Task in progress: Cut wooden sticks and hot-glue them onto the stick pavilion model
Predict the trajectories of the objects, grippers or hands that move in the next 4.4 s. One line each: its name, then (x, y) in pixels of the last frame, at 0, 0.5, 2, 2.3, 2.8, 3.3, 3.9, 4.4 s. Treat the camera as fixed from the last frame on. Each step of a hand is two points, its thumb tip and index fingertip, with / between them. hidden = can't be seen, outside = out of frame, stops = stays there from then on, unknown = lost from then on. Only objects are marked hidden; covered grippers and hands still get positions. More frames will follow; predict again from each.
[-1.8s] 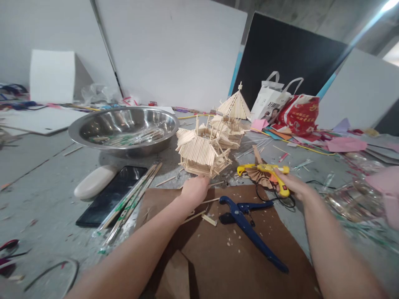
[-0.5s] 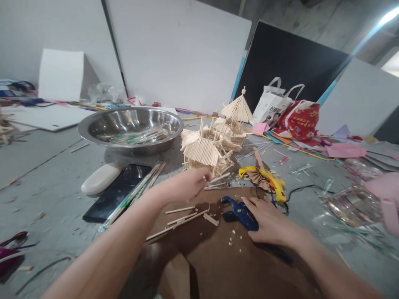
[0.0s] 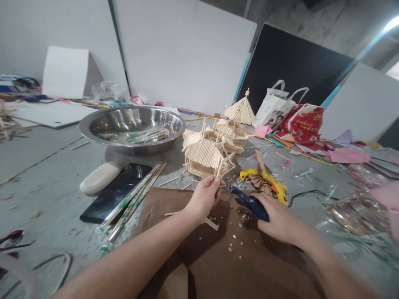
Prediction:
blue-handled cutters: (259, 209) (256, 202) (256, 194) (256, 194) (256, 194) (254, 200) (250, 201) (250, 202)
short wooden stick: (219, 169) (218, 171) (219, 169) (219, 169) (219, 169) (227, 178) (232, 184) (233, 184)
left hand: (222, 178)/(224, 185) (222, 174)/(225, 177) (221, 168)/(223, 179) (221, 168)/(222, 179) (220, 169)/(221, 180) (228, 181)/(225, 194) (233, 188)/(230, 200) (233, 188)/(230, 201)
right hand: (262, 218)/(248, 197) (253, 208)/(244, 189) (250, 199)/(242, 187) (250, 199)/(242, 187) (250, 199)/(242, 186) (248, 205)/(239, 193) (245, 207)/(236, 195) (245, 206)/(238, 196)

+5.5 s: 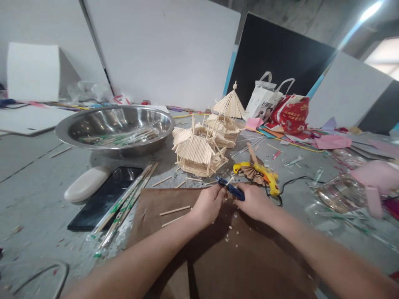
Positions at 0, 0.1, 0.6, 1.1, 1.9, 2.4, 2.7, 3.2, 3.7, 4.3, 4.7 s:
blue-handled cutters: (241, 195) (240, 195) (240, 190) (245, 192) (245, 195) (245, 197) (242, 194) (244, 196) (251, 195) (242, 217) (242, 217)
short wooden stick: (227, 184) (227, 183) (224, 182) (229, 180) (230, 180) (231, 183) (228, 181) (228, 184) (225, 180) (223, 183) (217, 182)
left hand: (227, 190)/(227, 199) (226, 190)/(226, 198) (223, 187)/(223, 194) (228, 185)/(228, 194) (228, 185)/(227, 195) (227, 188)/(227, 198) (229, 187)/(227, 195) (224, 191)/(219, 200) (222, 184)/(223, 197) (221, 187)/(218, 198) (214, 186)/(212, 193)
right hand: (236, 199)/(233, 192) (235, 198)/(234, 193) (233, 196)/(232, 197) (239, 196)/(237, 191) (242, 200)/(235, 192) (240, 201)/(238, 194) (240, 200)/(235, 193) (244, 205)/(228, 190) (246, 201)/(236, 183) (229, 184)/(226, 179) (231, 179)/(229, 181)

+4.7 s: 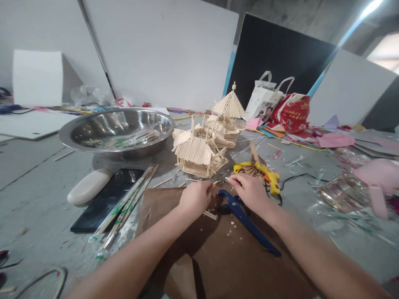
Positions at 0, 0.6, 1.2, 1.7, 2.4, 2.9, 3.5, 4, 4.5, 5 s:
yellow hot glue gun: (267, 174) (267, 174) (266, 171) (273, 154) (242, 166) (240, 165) (237, 163) (237, 163) (240, 166) (237, 167)
short wooden stick: (218, 183) (221, 179) (216, 172) (213, 172) (213, 171) (212, 171) (212, 169) (211, 167) stops
left hand: (214, 187)/(212, 194) (223, 182)/(219, 190) (219, 176)/(216, 182) (216, 175)/(213, 180) (216, 175)/(213, 181) (215, 175)/(213, 181) (214, 173)/(212, 180) (213, 170)/(212, 175) (213, 166)/(211, 172) (212, 166)/(212, 169)
right hand: (231, 180)/(230, 182) (231, 178)/(227, 174) (266, 179)/(273, 186) (268, 167)/(267, 167) (239, 179)/(237, 178) unknown

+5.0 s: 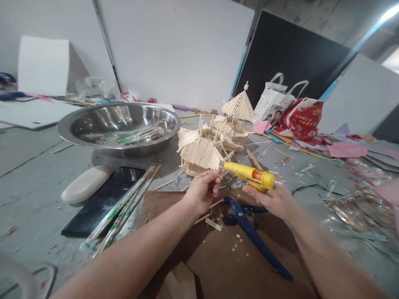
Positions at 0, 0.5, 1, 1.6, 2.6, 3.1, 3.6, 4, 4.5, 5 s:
yellow hot glue gun: (251, 175) (250, 175) (251, 175) (249, 174) (270, 167) (276, 170) (274, 183) (297, 173) (357, 155) hidden
left hand: (220, 172)/(220, 174) (218, 174)/(221, 171) (217, 174)/(221, 171) (217, 174)/(220, 171) (220, 182)/(223, 179) (235, 199)/(233, 206) (209, 226)/(209, 227) (202, 229)/(202, 230) (203, 230)/(203, 233) (204, 233)/(204, 235)
right hand: (245, 188)/(245, 188) (246, 188)/(244, 189) (247, 187)/(243, 188) (245, 185)/(242, 185) (261, 177)/(258, 175) (276, 169)/(272, 176) (270, 180)/(273, 190) (295, 177)/(292, 185) (357, 169)/(353, 176) unknown

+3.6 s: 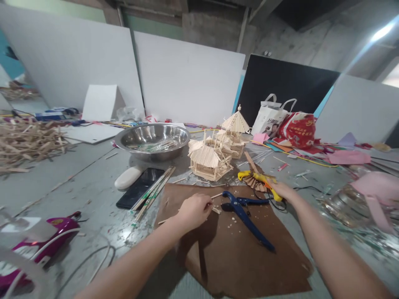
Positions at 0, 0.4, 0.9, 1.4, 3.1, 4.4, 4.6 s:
yellow hot glue gun: (268, 183) (285, 172) (322, 153) hidden hidden hidden hidden
brown folded paper fan: (255, 179) (255, 179) (255, 179) (255, 179) (256, 174) (252, 172) (251, 171)
right hand: (264, 180)/(269, 188) (282, 174)/(282, 182) (320, 162)/(323, 170) unknown

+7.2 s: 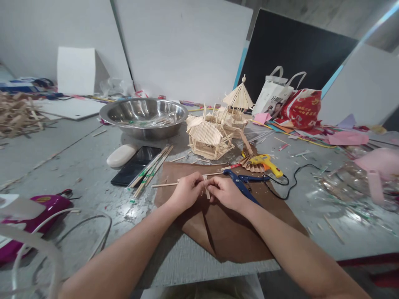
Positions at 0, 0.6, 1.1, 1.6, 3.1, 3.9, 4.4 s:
short wooden stick: (202, 189) (204, 187) (204, 187) (205, 187) (202, 187) (206, 184) (208, 182)
small wooden stick piece: (207, 188) (209, 180) (212, 181) (212, 182) hidden hidden hidden
open-topped stick pavilion model: (208, 135) (208, 135) (208, 135) (208, 135) (198, 138) (201, 137) (201, 137)
left hand: (209, 181)/(203, 189) (206, 179)/(202, 188) (206, 179)/(201, 188) (208, 177)/(208, 186) (197, 175)/(189, 185) (205, 192)/(208, 192) (208, 185)/(204, 191)
right hand: (208, 187)/(204, 189) (212, 184)/(211, 186) (213, 182)/(211, 187) (212, 182)/(213, 189) (202, 148)/(204, 157) (207, 186)/(200, 182) (213, 181)/(211, 184)

